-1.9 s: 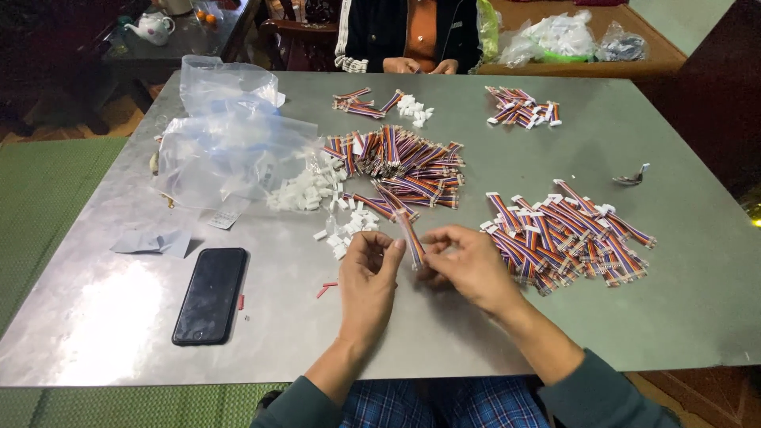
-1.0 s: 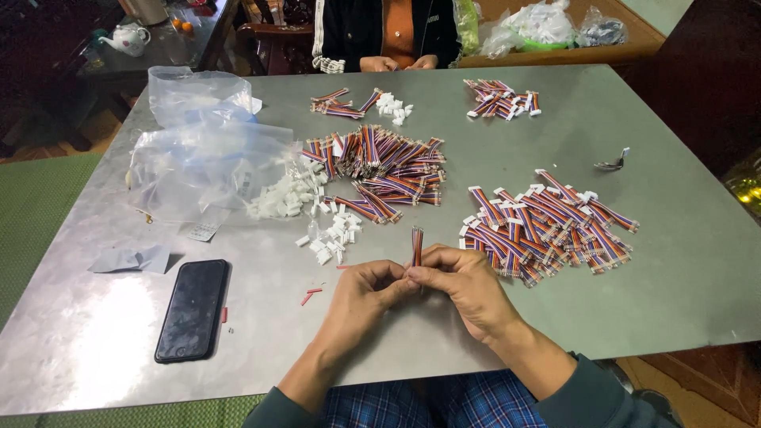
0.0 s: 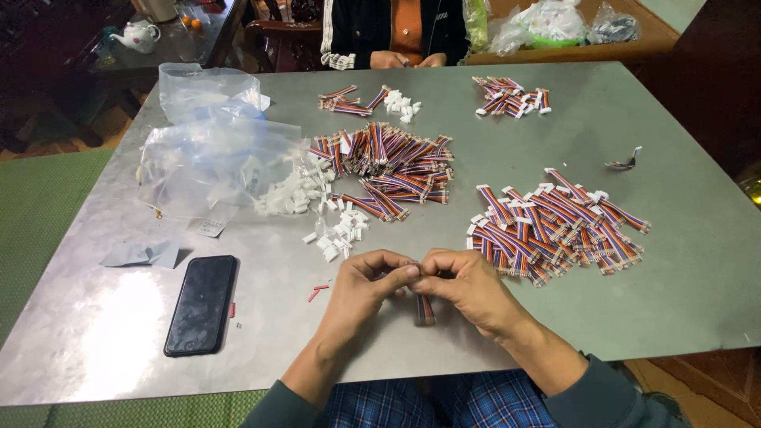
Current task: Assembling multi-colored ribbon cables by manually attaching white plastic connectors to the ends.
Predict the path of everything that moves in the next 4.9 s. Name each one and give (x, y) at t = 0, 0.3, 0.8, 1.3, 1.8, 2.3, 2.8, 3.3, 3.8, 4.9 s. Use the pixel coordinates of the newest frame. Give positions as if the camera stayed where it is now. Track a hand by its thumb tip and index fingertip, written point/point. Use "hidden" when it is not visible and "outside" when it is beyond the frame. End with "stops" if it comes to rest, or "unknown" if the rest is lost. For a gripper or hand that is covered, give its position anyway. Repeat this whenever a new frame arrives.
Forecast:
multi-colored ribbon cable: (422, 297) (425, 300) (433, 306) (445, 274) (438, 276) (444, 265) (441, 267) (442, 269) (441, 275) (440, 277)
white plastic connector: hidden hidden hidden hidden hidden (395, 251) (409, 255) (410, 257) (414, 263) (411, 268)
left hand: (420, 270)/(415, 267) (419, 269)/(418, 274) (426, 277)/(417, 280) (378, 265)/(349, 258) (352, 252)/(346, 245) (401, 254)/(398, 246) (404, 253)/(413, 246) (406, 255)/(414, 248) (410, 261)/(415, 253) (409, 273)/(412, 258)
right hand: (403, 291)/(419, 298) (403, 294)/(417, 299) (414, 297)/(425, 302) (425, 259)/(427, 268) (416, 267)/(420, 272) (423, 263)/(424, 269) (421, 265)/(417, 274) (421, 267)/(419, 273) (426, 271)/(426, 280) (418, 277)/(416, 276)

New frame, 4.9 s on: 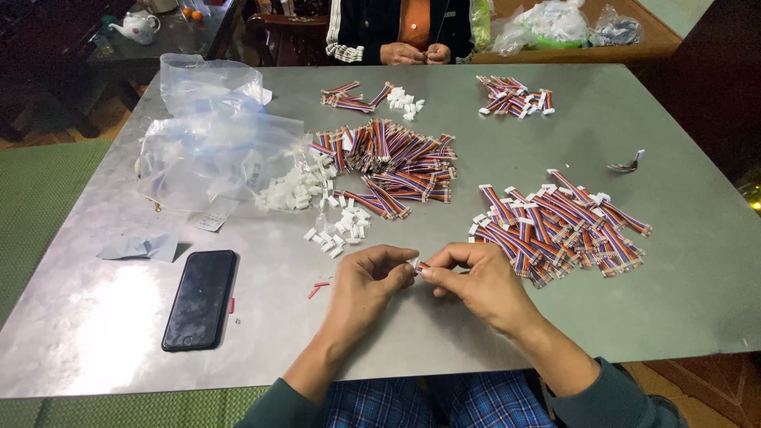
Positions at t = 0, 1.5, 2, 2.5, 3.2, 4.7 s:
left hand: (411, 270)/(415, 255) (413, 257)/(417, 257) (413, 258)/(412, 278) (412, 254)/(418, 268) (404, 250)/(403, 241) (426, 284)/(424, 294)
right hand: (421, 275)/(419, 273) (425, 265)/(416, 278) (418, 270)/(417, 283) (416, 269)/(416, 278) (424, 189)/(426, 177) (425, 252)/(436, 266)

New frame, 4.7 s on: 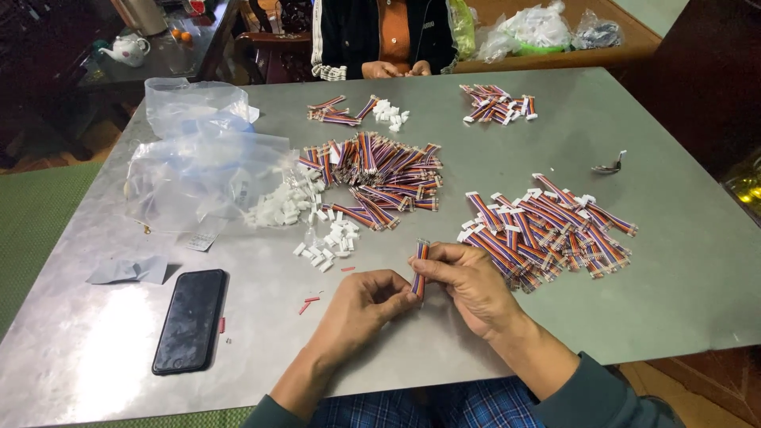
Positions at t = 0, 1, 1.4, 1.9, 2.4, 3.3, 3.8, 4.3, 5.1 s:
multi-colored ribbon cable: (420, 271) (423, 314) (423, 305) (434, 280) (433, 281) (435, 269) (431, 274) (432, 275) (435, 285)
left hand: (416, 294)/(414, 304) (410, 281)/(403, 292) (407, 274)/(403, 283) (370, 265)/(354, 246) (345, 262)/(338, 250) (403, 269)/(401, 259) (396, 264)/(403, 253) (396, 263)/(403, 255) (401, 271)/(409, 263)
right hand: (413, 263)/(424, 276) (401, 302)/(423, 310) (404, 292)/(420, 300) (413, 265)/(413, 274) (409, 270)/(414, 278) (415, 270)/(415, 273) (411, 274)/(409, 281) (411, 274)/(410, 280) (414, 278)/(419, 291)

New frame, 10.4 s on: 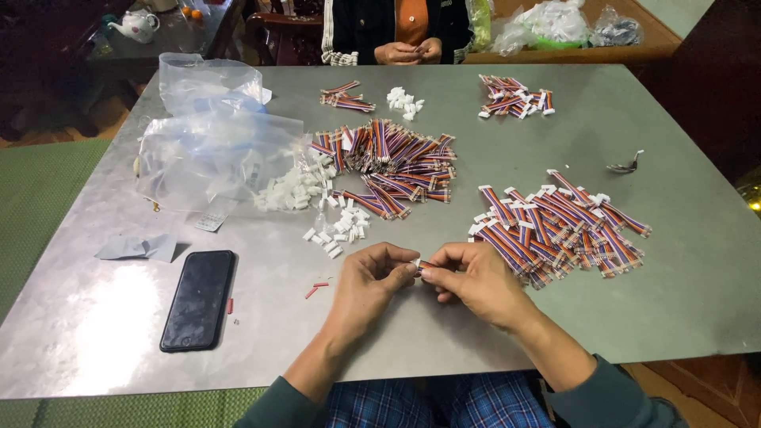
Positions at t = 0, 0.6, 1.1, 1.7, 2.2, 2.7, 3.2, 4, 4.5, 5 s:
multi-colored ribbon cable: (445, 272) (437, 272) (438, 274) (440, 289) (437, 281) (436, 286) (438, 291) hidden hidden hidden
multi-colored ribbon cable: hidden hidden hidden hidden hidden hidden hidden (394, 195) (409, 228) (425, 242)
left hand: (417, 268)/(418, 257) (408, 263)/(411, 253) (411, 256)/(415, 265) (411, 258)/(413, 275) (409, 254)/(411, 273) (403, 252)/(407, 274) (409, 256)/(409, 276) (397, 246)/(396, 238) (417, 254)/(401, 242) (422, 266)/(419, 280)
right hand: (422, 275)/(422, 276) (420, 274)/(417, 272) (415, 271)/(409, 275) (421, 268)/(417, 277) (414, 270)/(413, 280) (415, 279)/(413, 284) (417, 277)/(419, 285) (396, 214)/(399, 201) (411, 249)/(413, 248) (429, 239)/(438, 246)

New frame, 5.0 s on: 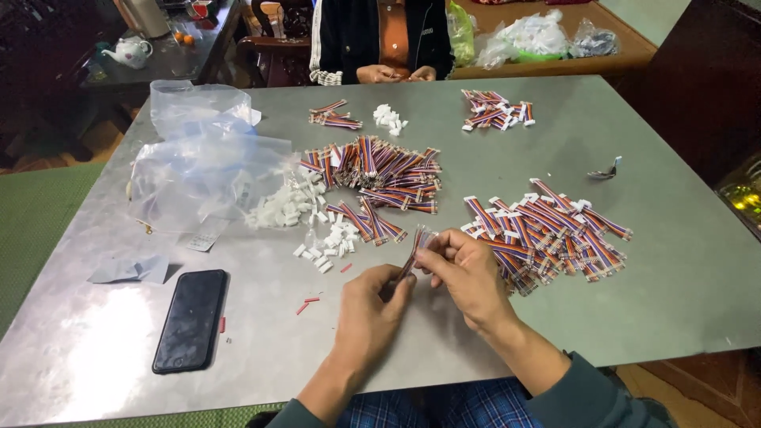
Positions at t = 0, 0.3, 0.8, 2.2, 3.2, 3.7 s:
multi-colored ribbon cable: (413, 256) (414, 257) (408, 251) (412, 298) (428, 313) (428, 310)
left hand: (410, 279)/(408, 293) (414, 281)/(406, 298) (408, 272)/(408, 284) (407, 274)/(403, 273) (414, 282)/(404, 282) (413, 279)/(403, 285)
right hand: (416, 252)/(425, 258) (415, 257)/(416, 266) (404, 270)/(399, 272) (394, 291)/(402, 294) (406, 303)/(417, 304) (406, 293)/(421, 301)

